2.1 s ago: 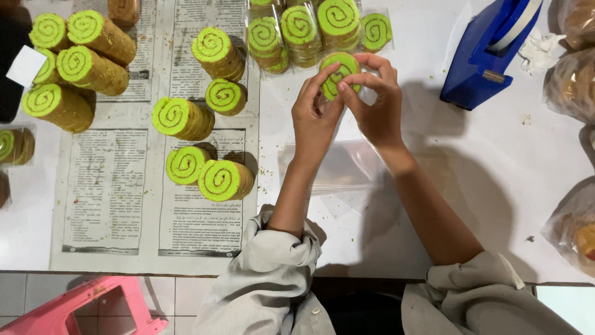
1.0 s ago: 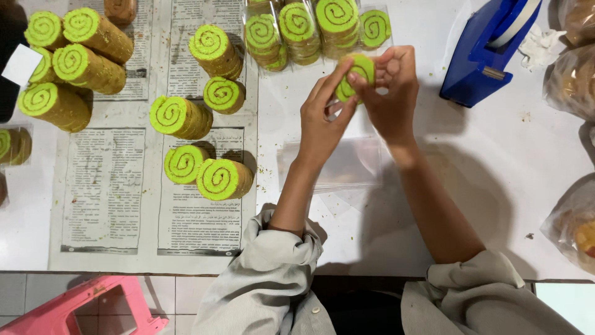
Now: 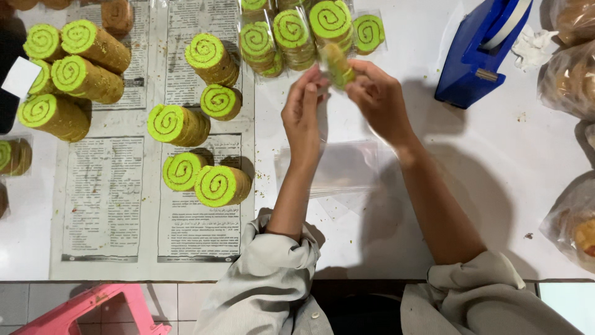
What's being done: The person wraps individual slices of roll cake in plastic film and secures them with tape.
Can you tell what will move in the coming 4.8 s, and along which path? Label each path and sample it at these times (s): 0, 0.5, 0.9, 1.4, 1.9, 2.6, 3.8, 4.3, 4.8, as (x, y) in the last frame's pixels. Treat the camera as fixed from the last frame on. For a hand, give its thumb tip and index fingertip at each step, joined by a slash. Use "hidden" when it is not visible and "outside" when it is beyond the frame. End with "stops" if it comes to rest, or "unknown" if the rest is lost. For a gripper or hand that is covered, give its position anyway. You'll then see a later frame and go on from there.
green spiral roll cake slice: (337, 65) (335, 76) (384, 41) (368, 35) stops
clear plastic film sheet: hidden hidden hidden hidden (336, 161) (323, 91) (218, 130) (150, 161) (158, 152)
left hand: (313, 86)/(316, 69) (328, 89)/(317, 73) (317, 85)/(318, 74) (299, 84)/(301, 76) (277, 86)/(278, 76) (304, 83)/(290, 68) (187, 140)/(163, 116) (154, 170)/(125, 151) (154, 168)/(120, 154)
right hand: (348, 85)/(341, 66) (347, 93)/(352, 76) (392, 55)/(404, 47) (382, 62)/(397, 46) (327, 155)/(325, 151) (337, 74)/(343, 69) (260, 113)/(253, 96) (214, 121)/(210, 85) (214, 125)/(212, 90)

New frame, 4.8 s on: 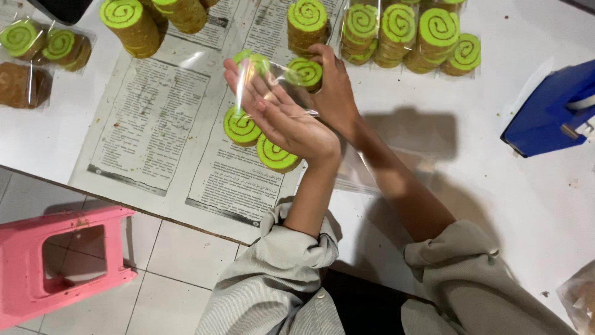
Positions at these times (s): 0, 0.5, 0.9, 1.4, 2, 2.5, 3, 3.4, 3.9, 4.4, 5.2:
green spiral roll cake slice: (304, 73) (395, 100) (432, 85) (414, 92) (410, 94) (403, 97) (409, 119) (396, 104) (396, 103) (400, 95) (401, 100)
clear plastic film sheet: (267, 88) (350, 70) (396, 86) (405, 95) (407, 98) (404, 101) (422, 113) (402, 104) (402, 103) (408, 95) (408, 100)
left hand: (261, 102)/(228, 77) (333, 69)/(325, 42) (391, 82)/(391, 56) (390, 87)/(395, 57) (383, 82)/(396, 55) (380, 79)/(399, 58) (410, 108)/(416, 86) (388, 91)/(398, 72) (375, 81)/(395, 68) (394, 95)/(398, 71) (399, 90)/(406, 84)
right hand: (293, 86)/(309, 51) (386, 118)/(405, 85) (417, 104)/(461, 73) (394, 105)/(451, 79) (402, 116)/(451, 67) (390, 120)/(448, 64) (456, 85)/(455, 81) (419, 109)/(418, 109) (401, 127)/(423, 118) (414, 112)/(419, 99) (410, 120)/(418, 96)

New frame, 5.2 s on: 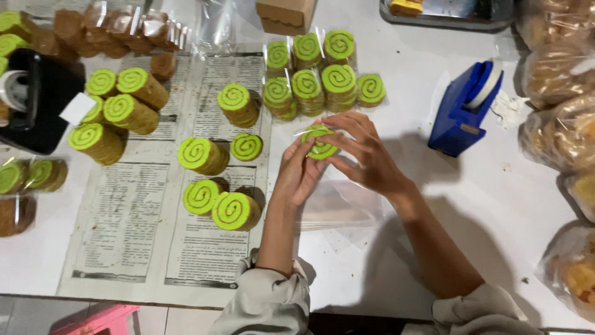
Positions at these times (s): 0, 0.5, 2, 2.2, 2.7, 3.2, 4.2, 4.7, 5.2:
green spiral roll cake slice: (320, 142) (316, 136) (301, 131) (298, 129) (305, 133) (318, 134) (327, 142) stops
clear plastic film sheet: (320, 142) (316, 136) (302, 133) (298, 131) (306, 137) (318, 134) (327, 142) stops
left hand: (313, 136)/(318, 129) (311, 137)/(316, 120) (298, 131)/(303, 125) (294, 130)/(299, 123) (303, 134)/(303, 118) (312, 135)/(312, 116) (318, 141)/(323, 129) (311, 138)/(317, 129) (312, 138)/(318, 129)
right hand: (324, 159)/(318, 140) (321, 157)/(313, 146) (331, 147)/(309, 146) (329, 159)/(301, 146) (318, 154)/(319, 151) (329, 138)/(332, 135) (336, 134)/(335, 138) (326, 145)/(322, 138) (321, 148)/(328, 144)

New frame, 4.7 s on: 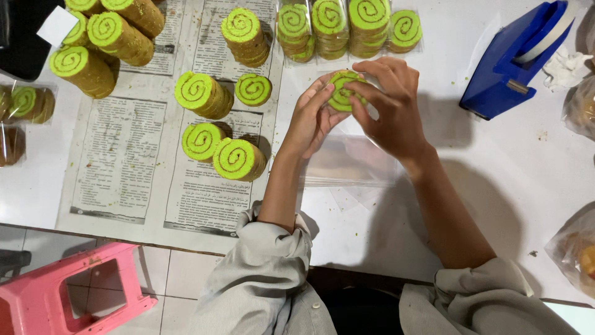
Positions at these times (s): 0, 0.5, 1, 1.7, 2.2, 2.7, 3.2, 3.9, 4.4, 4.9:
green spiral roll cake slice: (346, 90) (345, 92) (354, 92) (349, 87) (348, 90) (347, 92) (345, 91) (349, 91) (419, 94) (406, 98)
clear plastic film sheet: (346, 90) (345, 92) (354, 95) (349, 84) (348, 90) (347, 92) (345, 91) (349, 91) (420, 93) (407, 96)
left hand: (332, 86)/(340, 77) (334, 86)/(341, 76) (348, 99)/(355, 81) (343, 87)/(351, 75) (345, 89)/(350, 76) (344, 88)/(351, 76) (343, 89)/(349, 78) (346, 85)/(351, 80) (417, 87)/(422, 88) (403, 92)/(407, 91)
right hand: (349, 96)/(347, 86) (344, 99)/(353, 95) (362, 83)/(364, 87) (367, 79)/(361, 65) (368, 87)/(356, 76) (363, 92)/(358, 75) (358, 95)/(356, 79) (363, 93)/(364, 73) (532, 88)/(523, 86) (537, 85)/(537, 100)

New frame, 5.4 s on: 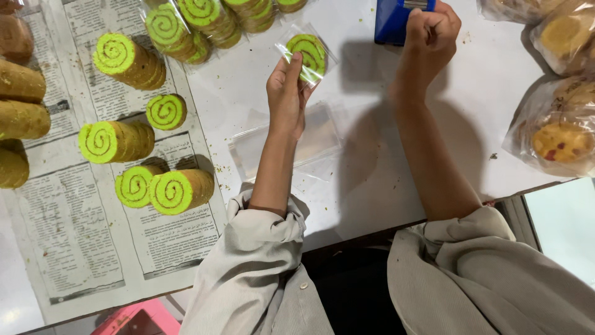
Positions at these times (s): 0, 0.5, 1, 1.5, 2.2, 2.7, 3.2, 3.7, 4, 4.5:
green spiral roll cake slice: (306, 59) (290, 58) (211, 84) (208, 83) (219, 86) (226, 86) (215, 85) (225, 71) (269, 31) (274, 8)
clear plastic film sheet: (306, 57) (290, 58) (210, 82) (208, 81) (219, 86) (226, 86) (215, 85) (225, 71) (269, 31) (274, 8)
small piece of clear tape: (416, 11) (415, 19) (236, 60) (246, 67) (249, 75) hidden hidden hidden hidden hidden
left hand: (298, 54)/(306, 49) (286, 54)/(294, 50) (223, 75)/(229, 66) (231, 76)/(234, 64) (242, 78)/(240, 61) (248, 79)/(245, 62) (236, 76)/(233, 66) (250, 77)/(248, 60) (252, 79)/(246, 57) (237, 77)/(238, 61)
right hand: (416, 17)/(416, 37) (412, 25)/(407, 33) (241, 61)/(247, 66) (253, 67)/(251, 68) (252, 73)/(255, 67) (256, 72)/(273, 61) (258, 95)/(257, 71) (264, 71)/(266, 49) (299, 28)/(308, 4) outside

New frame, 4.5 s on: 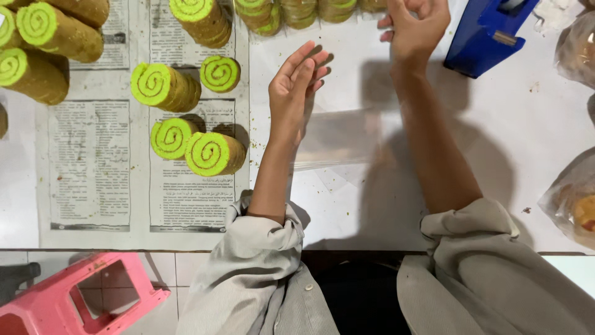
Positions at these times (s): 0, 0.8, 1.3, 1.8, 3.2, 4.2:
green spiral roll cake slice: (375, 3) outside outside stops
clear plastic film sheet: (375, 3) outside outside stops
clear plastic film sheet: hidden hidden hidden hidden (330, 126) (340, 61)
left hand: (311, 61)/(313, 45) (305, 59)/(305, 44) (306, 62)/(306, 47) (306, 60)/(305, 46) (310, 78)/(315, 67) (322, 77)/(324, 68)
right hand: outside (389, 9)/outside (380, 5)/outside (397, 18)/outside (341, 125)/(334, 83) (351, 29)/(353, 19)

